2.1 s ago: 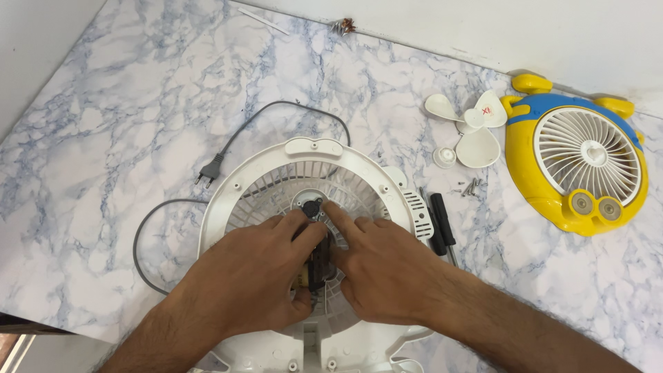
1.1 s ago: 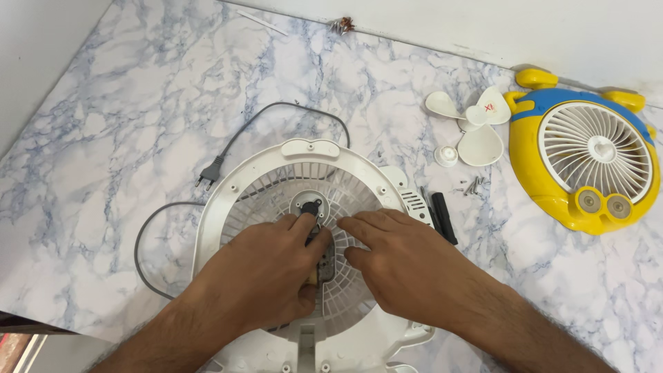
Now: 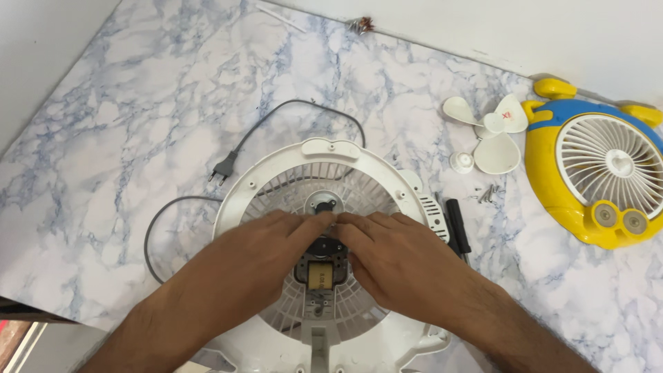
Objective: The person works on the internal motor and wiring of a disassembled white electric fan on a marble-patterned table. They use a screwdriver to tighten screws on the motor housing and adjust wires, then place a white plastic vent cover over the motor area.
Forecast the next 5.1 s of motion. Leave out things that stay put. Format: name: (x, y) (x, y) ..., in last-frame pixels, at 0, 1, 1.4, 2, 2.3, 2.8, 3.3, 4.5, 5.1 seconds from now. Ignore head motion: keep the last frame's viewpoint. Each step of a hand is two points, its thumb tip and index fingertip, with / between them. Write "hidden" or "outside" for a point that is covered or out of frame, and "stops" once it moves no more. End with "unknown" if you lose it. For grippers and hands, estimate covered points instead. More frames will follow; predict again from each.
fan motor with yellow coil: (321, 264) (331, 270) (331, 269) (334, 271) (334, 272) (327, 263) (315, 255) (333, 273) (331, 261)
left hand: (289, 260)/(325, 213) (292, 271)/(298, 246) (297, 269)/(308, 218) (298, 269)/(303, 234) (296, 274)/(301, 238) (291, 285)/(305, 223) (285, 259)/(280, 242) (317, 276)/(328, 235) (309, 255)/(323, 233)
right hand: (356, 263)/(338, 230) (349, 287)/(346, 232) (350, 287)/(346, 235) (355, 290)/(347, 236) (352, 290)/(346, 236) (345, 284)/(339, 230) (351, 251)/(339, 208) (518, 233)/(496, 206) (488, 262)/(463, 232)

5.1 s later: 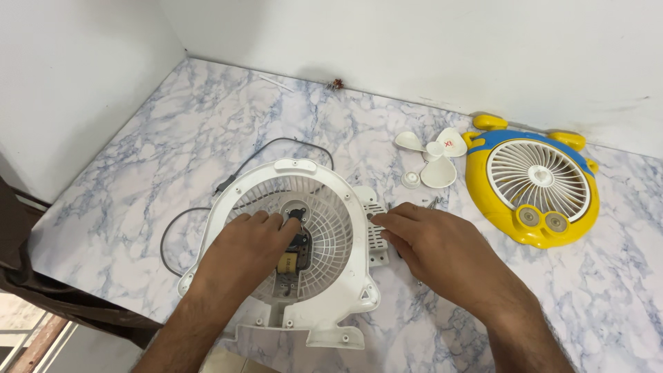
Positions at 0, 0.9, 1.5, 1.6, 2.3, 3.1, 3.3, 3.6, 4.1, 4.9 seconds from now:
black-handled screwdriver: (403, 228) (403, 228) (403, 220) (408, 216) (309, 172) (311, 200) (309, 201) (307, 203) (299, 208) (309, 208)
fan motor with yellow coil: (291, 253) (292, 254) (286, 248) (286, 248) (286, 248) (296, 244) stops
left hand: (272, 245)/(284, 228) (269, 244)/(270, 242) (259, 237)/(267, 212) (257, 236)/(262, 214) (267, 203)/(278, 189) (277, 224)/(302, 213) (275, 236)/(295, 225) (293, 239)/(296, 226) (295, 236)/(306, 225) (297, 236)/(306, 227)
right hand: (387, 239)/(373, 219) (407, 228)/(408, 205) (404, 230)/(407, 198) (408, 224)/(409, 197) (319, 187)/(319, 131) (320, 210)/(316, 176) (318, 213)/(313, 180) (317, 213)/(309, 180) (308, 223)/(297, 189) (317, 220)/(304, 191)

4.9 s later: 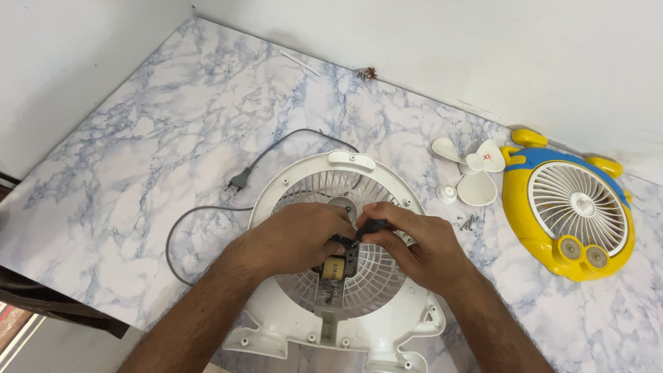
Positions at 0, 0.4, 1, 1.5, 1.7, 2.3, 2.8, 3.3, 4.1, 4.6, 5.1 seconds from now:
black-handled screwdriver: (370, 228) (373, 222) (369, 226) (367, 227) (368, 227) (366, 214) (338, 210) (338, 218) (335, 222) (330, 227) (330, 224)
left hand: (343, 255)/(350, 244) (340, 256)/(348, 242) (341, 257)/(340, 251) (340, 254)/(344, 247) (340, 254)/(348, 246) (315, 254)/(323, 238) (303, 239)/(323, 234) (306, 239)/(321, 229) (323, 244)/(315, 243) stops
right hand: (372, 240)/(366, 208) (367, 239)/(371, 200) (372, 237)/(364, 202) (370, 240)/(365, 205) (368, 240)/(365, 201) (368, 228)/(371, 183) (345, 221)/(339, 182) (345, 229)/(330, 197) (341, 235)/(329, 196) (334, 237)/(324, 205) (332, 236)/(322, 203)

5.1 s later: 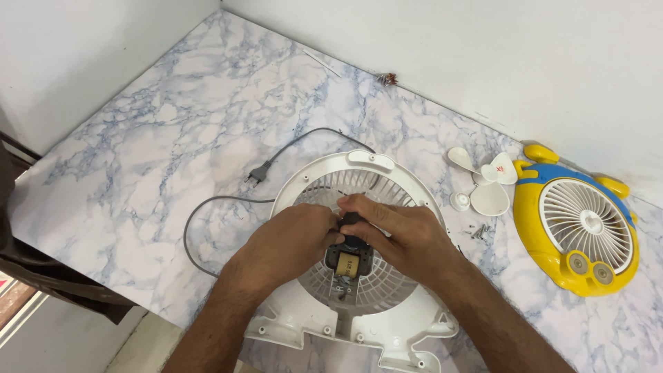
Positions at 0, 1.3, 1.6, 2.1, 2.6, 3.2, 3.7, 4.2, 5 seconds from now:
black-handled screwdriver: (351, 220) (394, 221) (393, 220) (397, 220) (391, 228) (389, 228) (392, 227) (395, 232) (405, 221)
left hand: (339, 241)/(333, 239) (340, 246)/(357, 230) (341, 244)/(365, 220) (348, 251)/(367, 233) (357, 255)/(369, 236) (350, 256)/(366, 236) (347, 254)/(365, 237) (340, 249)/(366, 224) (305, 241)/(333, 229)
right hand: (352, 232)/(346, 198) (395, 234)/(398, 194) (395, 233)/(396, 197) (394, 234)/(401, 197) (385, 245)/(395, 204) (385, 238)/(386, 209) (395, 235)/(387, 210) (396, 242)/(394, 215) (407, 233)/(414, 194)

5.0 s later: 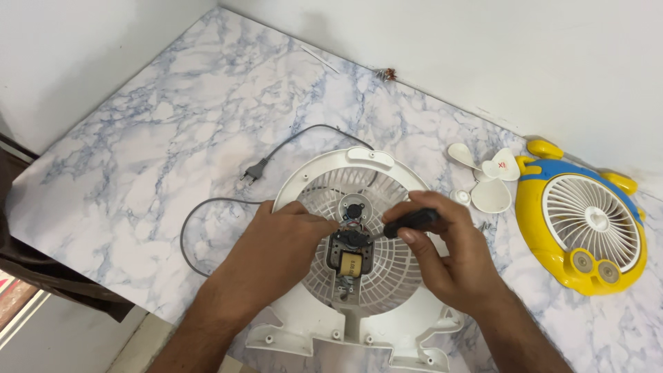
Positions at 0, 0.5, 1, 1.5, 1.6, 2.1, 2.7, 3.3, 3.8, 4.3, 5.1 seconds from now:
black-handled screwdriver: (406, 222) (360, 211) (362, 213) (359, 218) (357, 219) (357, 218) (360, 217) (359, 217) (377, 210) (405, 220) (398, 223)
left hand: (304, 241)/(334, 229) (311, 241)/(334, 237) (311, 243)/(330, 237) (311, 244)/(334, 241) (309, 247)/(331, 243) (307, 247)/(333, 240) (311, 242)/(331, 240) (309, 248)/(334, 239) (313, 246)/(328, 244) (340, 255)/(360, 224) (347, 254)/(367, 229)
right hand: (408, 234)/(416, 194) (361, 222)/(355, 182) (359, 225)/(358, 190) (349, 234)/(350, 199) (348, 234)/(348, 200) (354, 230)/(348, 196) (363, 230)/(353, 193) (350, 235)/(350, 185) (372, 222)/(378, 171) (405, 230)/(412, 186) (394, 236)/(398, 197)

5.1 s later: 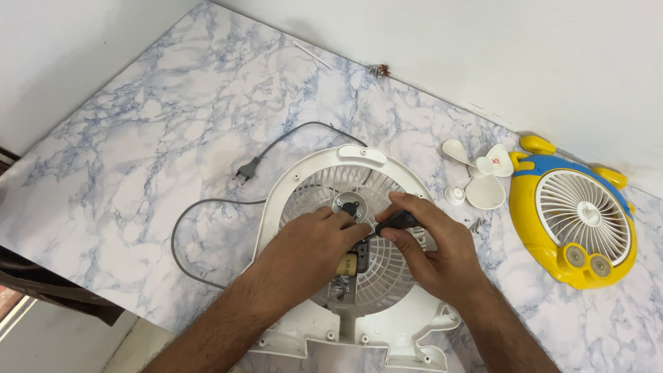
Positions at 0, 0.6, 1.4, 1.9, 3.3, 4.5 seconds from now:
black-handled screwdriver: (393, 222) (390, 226) (388, 226) (387, 226) (402, 223) (361, 210)
left hand: (342, 253)/(362, 228) (341, 254)/(360, 231) (339, 255)/(359, 233) (340, 254)/(359, 232) (329, 252)/(349, 228) (321, 239)/(330, 236)
right hand: (390, 235)/(392, 196) (380, 246)/(390, 204) (389, 241)/(380, 202) (378, 243)/(386, 201) (394, 236)/(409, 198) (355, 230)/(356, 180)

